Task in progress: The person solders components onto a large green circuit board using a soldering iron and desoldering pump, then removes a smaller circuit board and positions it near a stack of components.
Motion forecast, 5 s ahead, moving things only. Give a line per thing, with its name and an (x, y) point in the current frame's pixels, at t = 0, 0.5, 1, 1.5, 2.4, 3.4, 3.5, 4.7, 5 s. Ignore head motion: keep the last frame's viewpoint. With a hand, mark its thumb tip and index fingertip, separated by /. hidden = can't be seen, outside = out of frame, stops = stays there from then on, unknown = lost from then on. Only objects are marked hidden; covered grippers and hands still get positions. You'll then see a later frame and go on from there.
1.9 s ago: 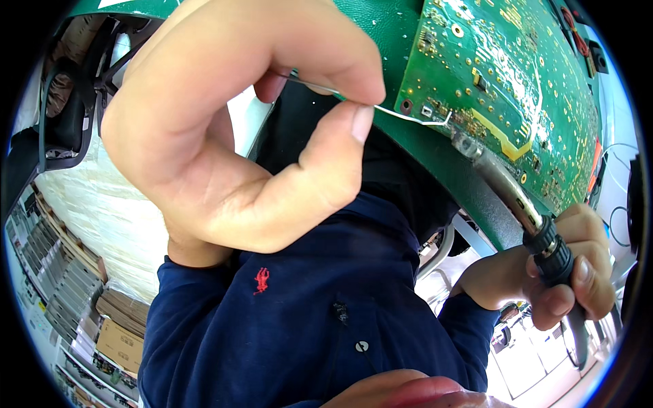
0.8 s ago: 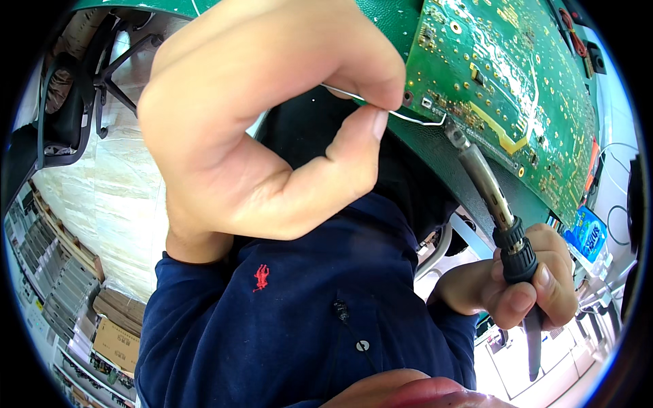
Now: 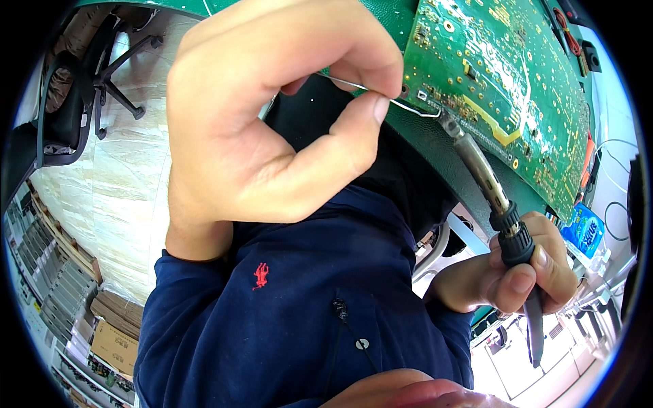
soldering iron with black handle: (511, 233) (511, 231) (512, 229) (512, 231) (509, 228) (514, 256) (514, 258) (509, 241) (510, 232)
length of solder wire: (391, 101) (388, 99) (387, 99) (391, 100) (141, 11) (231, 21) stops
left hand: (360, 104)/(381, 82) (359, 100)/(374, 77) (361, 96)/(370, 72) (362, 87)/(366, 67) outside unknown
right hand: (522, 280)/(542, 252) (522, 280)/(539, 251) (522, 277)/(544, 250) (518, 281)/(542, 251) (519, 275)/(540, 249) (498, 224)/(519, 234) (499, 224)/(519, 235) (503, 219)/(519, 223) (504, 226)/(521, 227)

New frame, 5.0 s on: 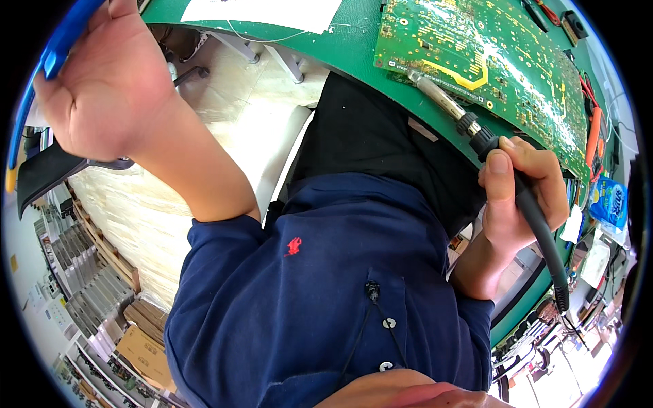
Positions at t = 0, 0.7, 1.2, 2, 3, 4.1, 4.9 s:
soldering iron with black handle: (495, 155) (494, 154) (493, 155) (494, 156) (513, 151) (497, 145) (489, 141)
blue desoldering pump: hidden (129, 53) (149, 41) (157, 37) (110, 57) (124, 52) (122, 64)
right hand: (486, 149)/(505, 150) (492, 152)/(509, 153) (490, 151)/(507, 154) (491, 153)/(507, 155) (536, 175)/(539, 155) (532, 165)/(522, 139) (519, 138)/(513, 153)

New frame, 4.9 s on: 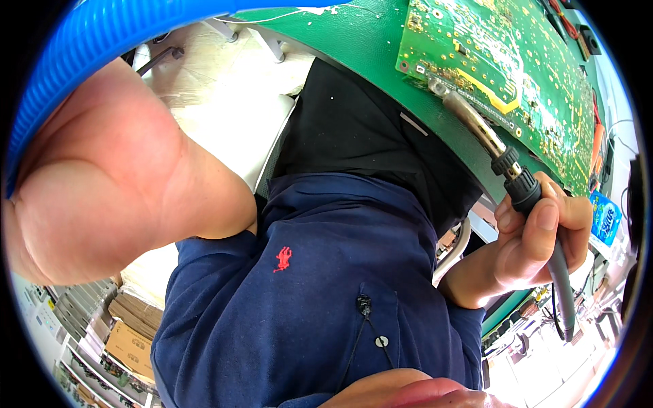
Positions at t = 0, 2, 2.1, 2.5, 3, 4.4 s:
soldering iron with black handle: (522, 189) (604, 185) (609, 197) (617, 248) (595, 337) (564, 358)
blue desoldering pump: (51, 82) hidden hidden hidden (467, 253) (504, 254)
right hand: (559, 201)/(543, 204) (600, 241)/(611, 193) (605, 251)/(619, 193) (609, 275)/(618, 216) (575, 352)/(595, 231) (528, 348)/(573, 271)

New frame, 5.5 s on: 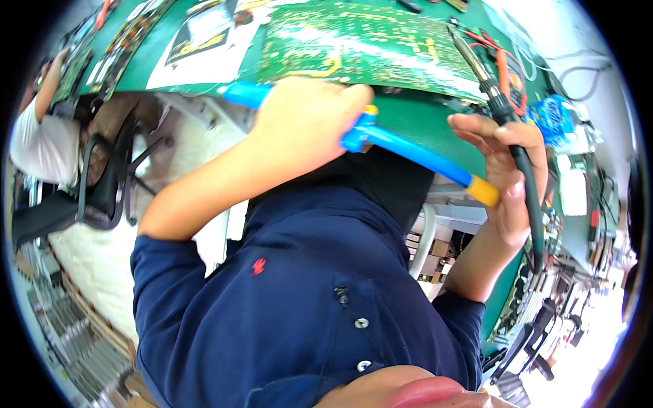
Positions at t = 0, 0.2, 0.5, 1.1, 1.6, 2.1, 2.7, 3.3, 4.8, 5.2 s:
soldering iron with black handle: (511, 133) (554, 116) (551, 70) outside outside outside outside hidden hidden hidden
blue desoldering pump: (357, 131) (298, 92) (208, 48) (198, 68) (211, 61) (217, 31) (220, 48) (217, 43) stops
left hand: (358, 118)/(349, 106) (310, 89)/(297, 75) (223, 54)/(216, 38) (211, 65)/(205, 53) (227, 54)/(214, 47) (232, 26)/(206, 43) (228, 6)/(207, 28) (275, 96)/(282, 95) (284, 78)/(281, 100) (284, 79)/(281, 100)
right hand: (522, 184)/(497, 117) (582, 140)/(542, 84) (551, 52)/(538, 56) outside outside outside/(470, 8) (449, 26)/(446, 16) (347, 106)/(352, 90) (349, 73)/(349, 87) (349, 73)/(348, 88)

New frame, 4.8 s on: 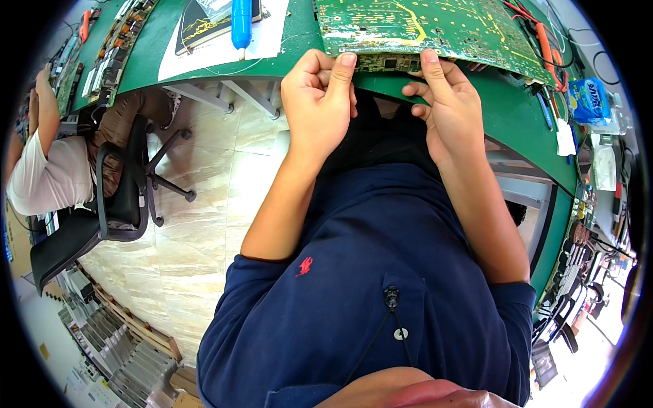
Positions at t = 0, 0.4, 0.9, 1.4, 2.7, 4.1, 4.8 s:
large green circuit board: (428, 26) (429, 27) (430, 25) (430, 27) (428, 47) (423, 39) (420, 39)
left hand: (351, 53)/(346, 78) (351, 53)/(346, 79) (351, 52)/(347, 81) (351, 51)/(347, 80) (338, 65)/(347, 98) (355, 95)/(344, 86) (352, 91)/(323, 65)
right hand: (426, 49)/(417, 62) (427, 49)/(417, 64) (426, 49)/(417, 65) (426, 48)/(416, 64) (426, 64)/(413, 73) (425, 87)/(427, 81) (426, 84)/(442, 51)

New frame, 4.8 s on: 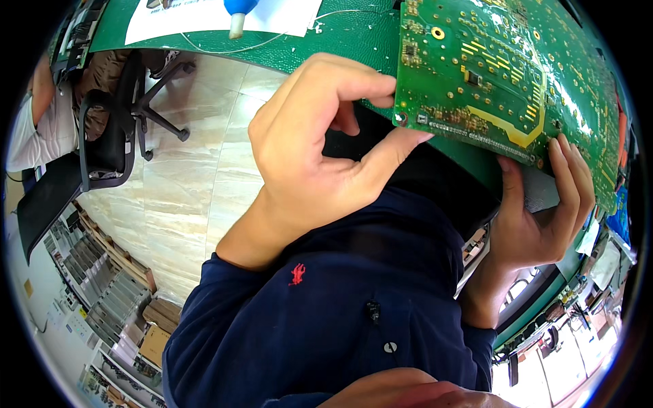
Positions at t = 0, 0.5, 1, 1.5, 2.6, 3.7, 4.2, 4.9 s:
large green circuit board: (520, 76) (516, 79) (517, 77) (516, 76) (521, 108) (520, 107) (521, 107) (531, 101)
left hand: (412, 129)/(386, 85) (409, 130)/(386, 89) (403, 136)/(382, 86) (409, 148)/(398, 110) (397, 130)/(382, 101) (400, 128)/(383, 100) (399, 133)/(384, 100) (398, 125)/(386, 100)
right hand: (507, 151)/(555, 139) (515, 150)/(555, 139) (510, 154)/(555, 141) (524, 165)/(558, 143) (504, 151)/(556, 130) (507, 151)/(549, 133) (503, 153)/(552, 130) (524, 153)/(554, 128)

